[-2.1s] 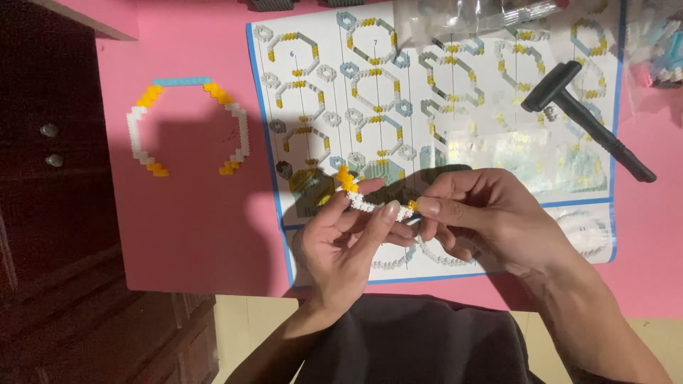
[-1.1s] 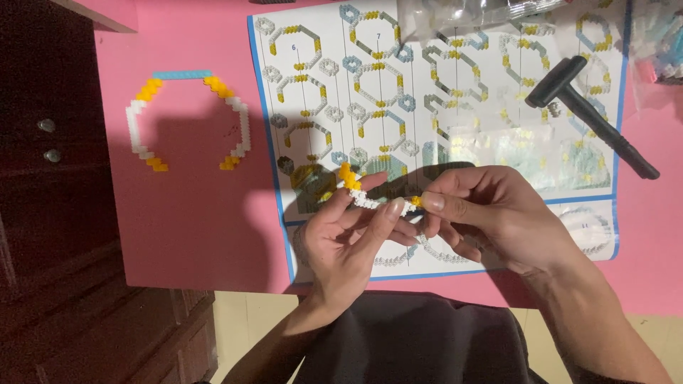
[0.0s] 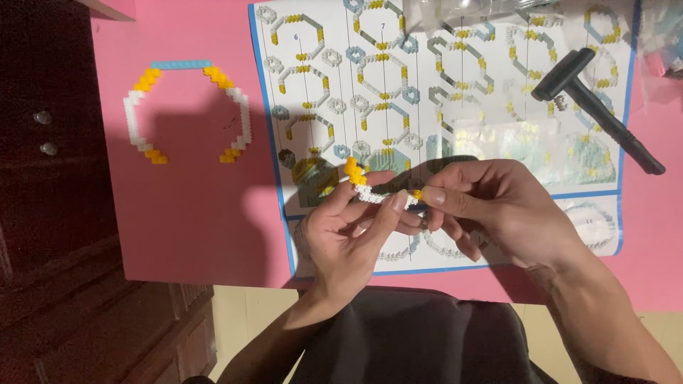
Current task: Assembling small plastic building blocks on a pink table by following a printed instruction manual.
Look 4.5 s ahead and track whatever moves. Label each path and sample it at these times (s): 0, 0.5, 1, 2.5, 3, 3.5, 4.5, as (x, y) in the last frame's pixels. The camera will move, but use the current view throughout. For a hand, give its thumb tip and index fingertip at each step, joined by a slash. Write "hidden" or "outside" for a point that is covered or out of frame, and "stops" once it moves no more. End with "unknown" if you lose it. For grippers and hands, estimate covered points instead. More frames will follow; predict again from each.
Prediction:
white and yellow block strip: (372, 197) (371, 195) (372, 195) (393, 183) (418, 183) stops
black toy hammer: (594, 108) (594, 108) (594, 108) (594, 108) (596, 114) (582, 133) (507, 176)
left hand: (404, 205)/(390, 223) (403, 203)/(385, 212) (404, 205)/(387, 194) (405, 218)/(381, 190) (435, 241)/(398, 158) (431, 231)/(403, 158) (435, 230)/(402, 159)
right hand: (426, 193)/(426, 215) (426, 192)/(424, 208) (425, 192)/(424, 211) (436, 186)/(437, 199) (611, 165)/(627, 124) (651, 154)/(630, 156) (571, 142)/(593, 202)

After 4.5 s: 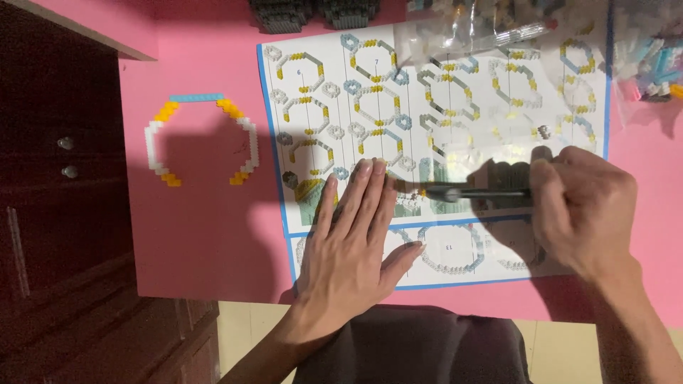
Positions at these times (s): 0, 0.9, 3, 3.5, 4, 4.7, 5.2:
white and yellow block strip: (407, 198) (407, 198) (400, 207) (398, 210) (394, 212) (381, 209) (378, 217)
black toy hammer: (491, 194) (495, 196) (545, 126) stops
left hand: (425, 245)/(394, 178) (425, 243)/(393, 178) (414, 208)/(399, 203) (413, 212)/(397, 201) (404, 218)/(404, 202) (401, 225)/(409, 203) (396, 223)/(397, 219)

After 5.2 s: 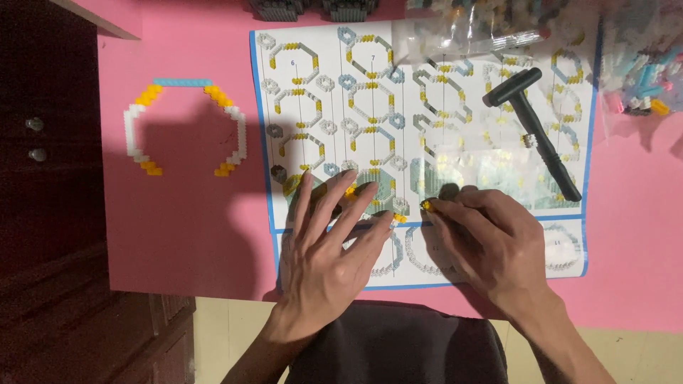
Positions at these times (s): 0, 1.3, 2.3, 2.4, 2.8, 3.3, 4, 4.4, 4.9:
white and yellow block strip: (370, 214) (381, 209) (380, 209) (381, 208) (381, 206) (376, 196) (414, 61) (408, 79) (428, 99)
small yellow block: (426, 206) (415, 216) (413, 214) (413, 214) (413, 214) (441, 206) (455, 111) (444, 119) (454, 115)
left hand: (387, 221)/(389, 217) (376, 207)/(399, 211) (376, 210)/(402, 206) (375, 211)/(404, 208) (370, 211)/(403, 206) (384, 199)/(394, 194) (439, 95)/(431, 95) (438, 123)/(429, 114) (448, 122)/(388, 22)
right hand: (434, 219)/(435, 202) (427, 227)/(424, 215) (427, 224)/(421, 215) (428, 225)/(420, 216) (425, 224)/(423, 216) (454, 216)/(451, 208) (463, 123)/(460, 107) (447, 127)/(444, 108) (464, 120)/(463, 102)

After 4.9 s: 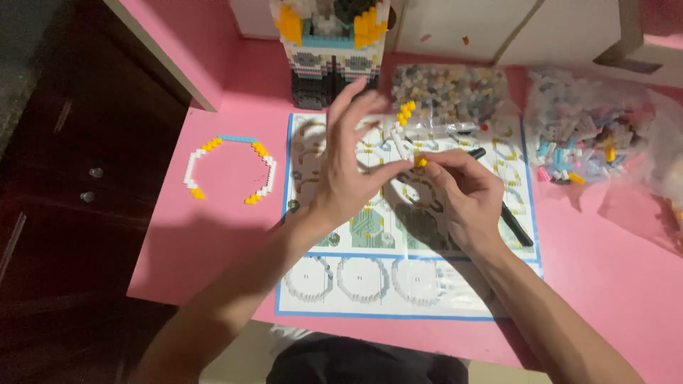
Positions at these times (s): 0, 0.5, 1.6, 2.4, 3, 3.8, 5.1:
white and yellow block strip: (400, 141) (374, 141) (365, 163) stops
small yellow block: (422, 162) (419, 155) (405, 167) (402, 167) stops
left hand: (415, 160)/(375, 95) (392, 158)/(389, 152) (392, 178)/(397, 175) (393, 176)/(395, 175) (391, 176)/(394, 175) (391, 178)/(391, 184) (389, 174)/(395, 176)
right hand: (428, 165)/(427, 154) (421, 160)/(422, 150) (411, 169)/(406, 172) stops

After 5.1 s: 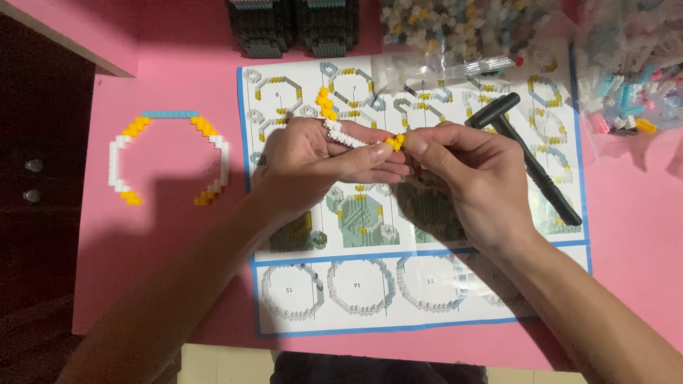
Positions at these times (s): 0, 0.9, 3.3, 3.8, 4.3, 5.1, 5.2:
white and yellow block strip: (348, 139) (347, 135) (323, 101) (323, 102) (325, 113) (342, 122) (342, 121)
small yellow block: (400, 140) (405, 137) (381, 113) (381, 115) (383, 128) (393, 140) (393, 141)
left hand: (388, 156)/(396, 153) (389, 153)/(396, 141) (370, 117)/(377, 116) (371, 119)/(379, 119) (369, 130)/(383, 149) (382, 139)/(390, 159) (381, 139)/(390, 159)
right hand: (416, 143)/(407, 142) (421, 139)/(416, 148) outside unknown

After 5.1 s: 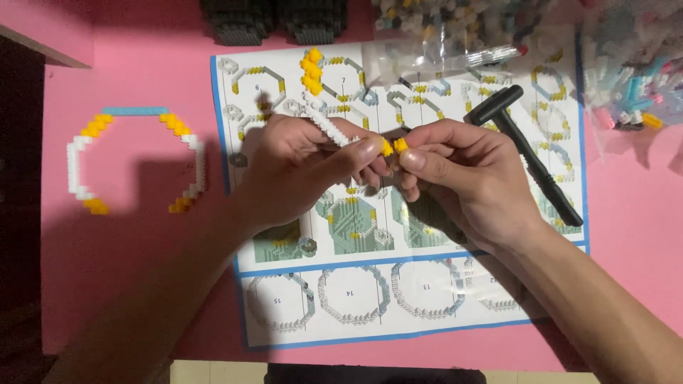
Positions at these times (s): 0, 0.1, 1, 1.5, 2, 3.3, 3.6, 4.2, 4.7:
left hand: (374, 149)/(382, 168) (373, 149)/(382, 167) (375, 152)/(384, 170) (376, 153)/(383, 172) (376, 152)/(382, 174) (378, 155)/(385, 170) (380, 155)/(386, 173) (385, 155)/(373, 179) (383, 157)/(379, 170)

